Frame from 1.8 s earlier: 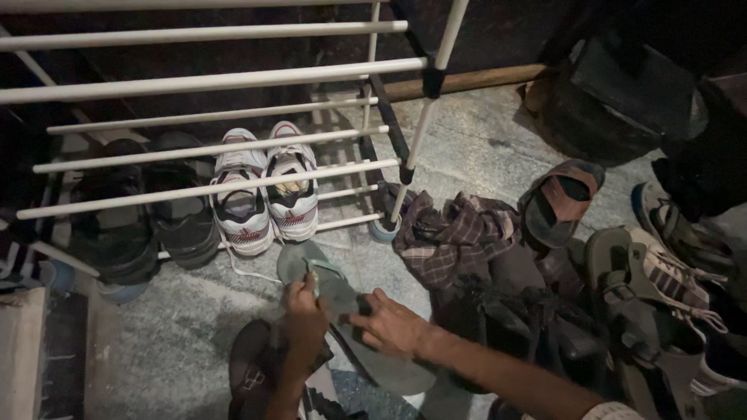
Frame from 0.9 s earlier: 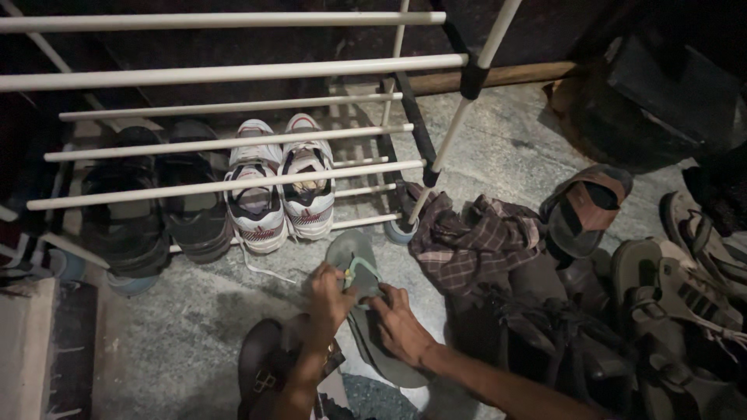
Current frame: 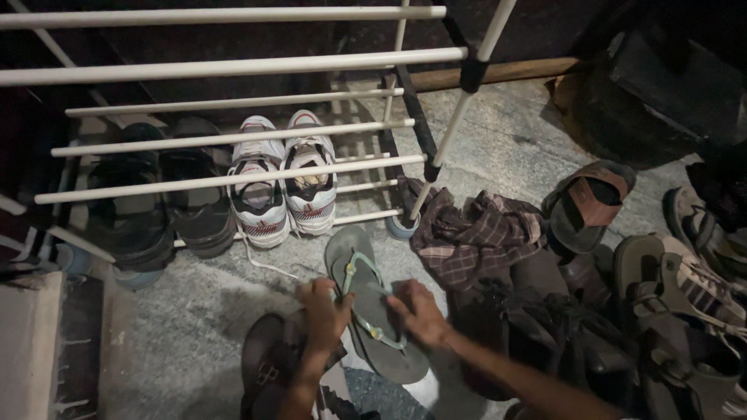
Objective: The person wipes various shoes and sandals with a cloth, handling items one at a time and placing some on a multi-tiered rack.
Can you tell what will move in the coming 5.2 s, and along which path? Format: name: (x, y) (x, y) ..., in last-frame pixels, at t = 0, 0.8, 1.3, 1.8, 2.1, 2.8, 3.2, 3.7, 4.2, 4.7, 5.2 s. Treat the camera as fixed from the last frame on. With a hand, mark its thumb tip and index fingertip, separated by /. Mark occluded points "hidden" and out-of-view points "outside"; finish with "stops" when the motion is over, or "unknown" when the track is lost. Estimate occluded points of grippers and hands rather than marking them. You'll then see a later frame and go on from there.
pair of green flip-flops: (371, 307) (389, 309) (357, 303) (309, 269) (262, 241) (148, 221) (119, 211) (96, 185) (78, 173) (67, 168) (23, 168)
left hand: (351, 296)/(331, 285) (365, 310)/(357, 314) (326, 301)/(316, 283) (280, 256)/(269, 243) (239, 232)/(229, 227) (116, 189)/(119, 187) (102, 178)/(97, 174) (104, 191)/(88, 171) (85, 196)/(71, 172) (76, 196)/(57, 168) (100, 188)/(87, 166)
right hand: (389, 300)/(401, 292) (396, 293)/(400, 281) (373, 300)/(375, 286) (336, 253)/(342, 243) (289, 228)/(300, 224) (172, 179)/(183, 191) (116, 196)/(143, 169) (106, 192)/(133, 154) (123, 184)/(142, 149) (119, 169)/(131, 145) (156, 178)/(160, 156)

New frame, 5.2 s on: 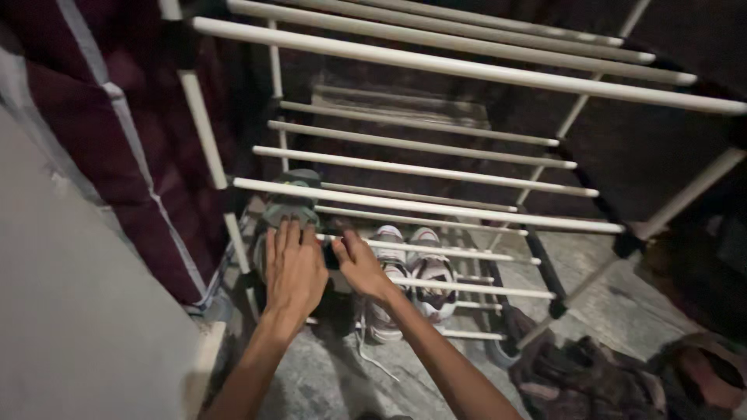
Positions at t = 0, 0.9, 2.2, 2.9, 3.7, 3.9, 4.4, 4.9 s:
pair of green flip-flops: (289, 224) (321, 257) (321, 257) hidden hidden hidden hidden hidden
maroon checked cloth: (584, 376) (584, 376) (584, 376) (562, 381) (541, 375) (571, 380) (550, 404) outside
left hand: (314, 246)/(308, 227) (537, 376)/(538, 344) outside outside outside outside outside outside
right hand: (336, 244)/(337, 225) (540, 385)/(537, 355) outside outside outside/(613, 401) outside/(676, 399) outside outside

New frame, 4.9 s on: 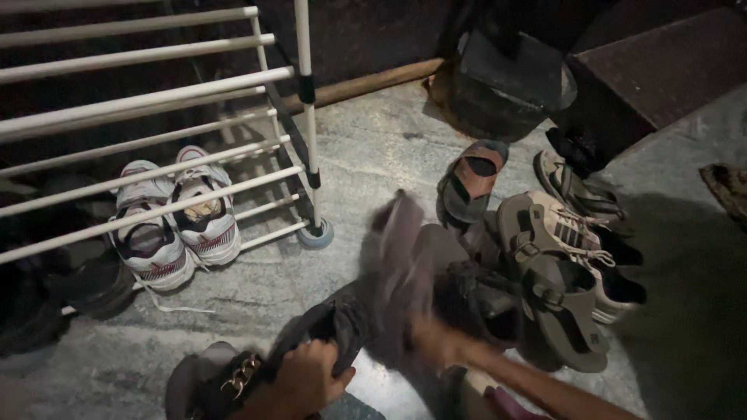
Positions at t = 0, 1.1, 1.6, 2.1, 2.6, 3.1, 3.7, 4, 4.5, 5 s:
maroon checked cloth: (399, 274) (404, 254) (398, 275) (416, 306) (384, 282) (360, 228) (375, 191) (409, 317) (361, 254) (414, 240)
dark grey lace-up shoe: (333, 327) (337, 323) (358, 310) (366, 323) (349, 331) (357, 337) (355, 320) (349, 315) (354, 330) (353, 308)
left hand: (351, 375)/(334, 351) (346, 371)/(336, 346) (320, 321)/(316, 316) (351, 316)/(347, 291) (340, 284)/(314, 310) (346, 274)/(344, 286) (345, 268)/(338, 280) (335, 265)/(324, 273) (348, 279)/(340, 283) (361, 280)/(346, 276)
right hand: (413, 311)/(404, 302) (431, 244)/(431, 211) (424, 277)/(405, 261) (429, 318)/(419, 306) (409, 301)/(392, 286) (400, 264)/(387, 228) (411, 228)/(399, 191) (420, 297)/(409, 295) (363, 286)/(368, 236) (404, 220)/(399, 191)

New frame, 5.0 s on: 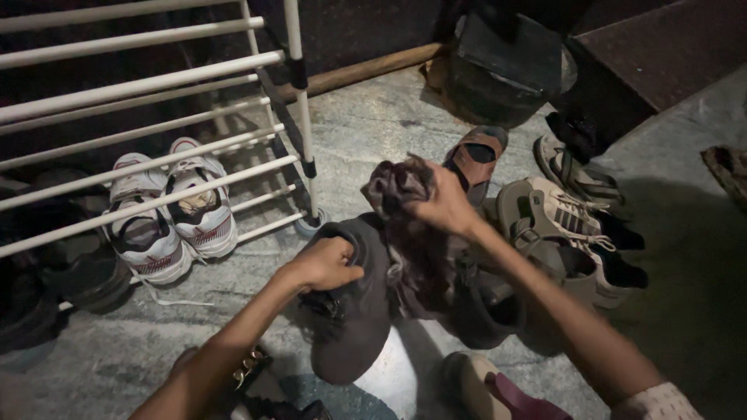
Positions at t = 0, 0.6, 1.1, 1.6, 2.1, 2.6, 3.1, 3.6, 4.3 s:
maroon checked cloth: (412, 231) (420, 269) (393, 251) (390, 262) (410, 268) (416, 270) (415, 269) (409, 262) (413, 334)
dark grey lace-up shoe: (348, 301) (364, 315) (353, 339) (356, 316) (351, 296) stops
left hand: (360, 272)/(345, 268) (390, 335)/(389, 318) (386, 367)/(396, 349) (362, 362)/(369, 350) (336, 377)/(348, 340) (344, 386)/(356, 337) (349, 386)/(356, 340) (352, 391)/(360, 345) (340, 384)/(335, 363)
right hand: (402, 211)/(397, 182) (399, 254)/(394, 235) (398, 259)/(386, 227) (395, 263)/(388, 236) (429, 264)/(416, 242) (409, 249)/(409, 236) (414, 248)/(412, 234) (404, 240)/(406, 221) (417, 344)/(406, 320)

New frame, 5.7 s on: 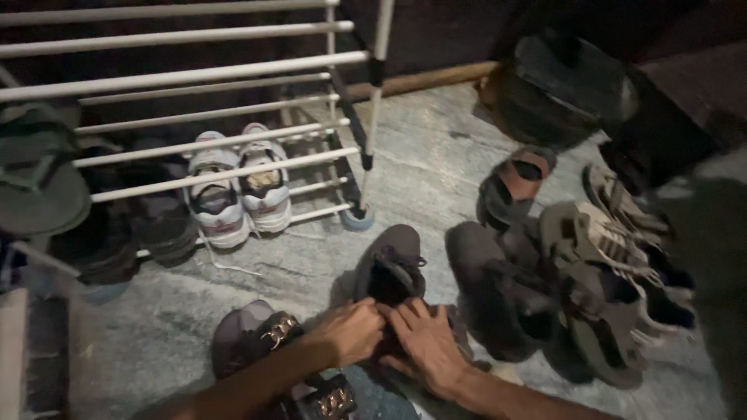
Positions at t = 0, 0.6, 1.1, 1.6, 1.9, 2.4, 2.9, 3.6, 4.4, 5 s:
dark grey lace-up shoe: (391, 278) (379, 284) (354, 268) (286, 216) (210, 200) (123, 162) (125, 154) (117, 140) (106, 125) (86, 107)
left hand: (375, 344)/(370, 341) (374, 345)/(378, 323) (346, 365)/(346, 347) (294, 325)/(296, 300) (231, 291)/(232, 274) (156, 234)/(152, 221) (153, 222)/(152, 209) (143, 195)/(143, 187) (126, 162)/(124, 156) (127, 170)/(111, 136)
right hand: (387, 364)/(379, 309) (388, 362)/(378, 308) (383, 356)/(350, 308) (331, 306)/(289, 263) (259, 287)/(220, 234) (173, 221)/(137, 192) (165, 212)/(142, 183) (160, 200)/(131, 161) (145, 178)/(105, 125) (154, 174)/(98, 111)

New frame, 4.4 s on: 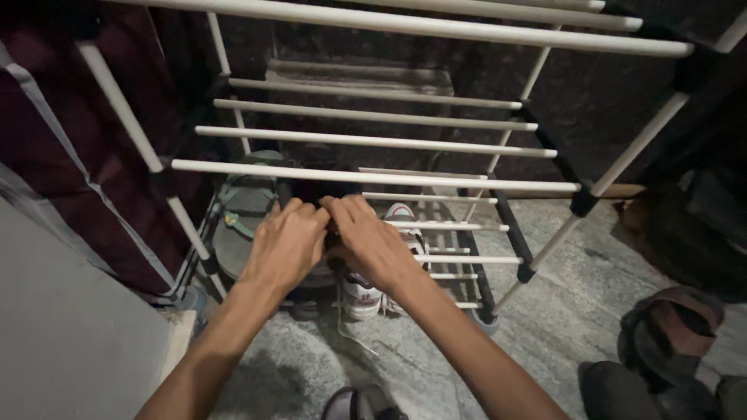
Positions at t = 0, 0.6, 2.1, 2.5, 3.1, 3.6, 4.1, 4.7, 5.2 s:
maroon checked cloth: hidden hidden outside outside outside outside (617, 410) (653, 400) (619, 403)
dark grey lace-up shoe: (619, 394) (619, 394) (619, 394) outside outside outside outside outside outside
left hand: (318, 229)/(318, 223) (323, 240)/(320, 207) outside outside outside outside outside outside outside
right hand: (334, 250)/(324, 199) (346, 250)/(330, 190) outside outside outside outside outside outside/(653, 398) outside/(629, 375)

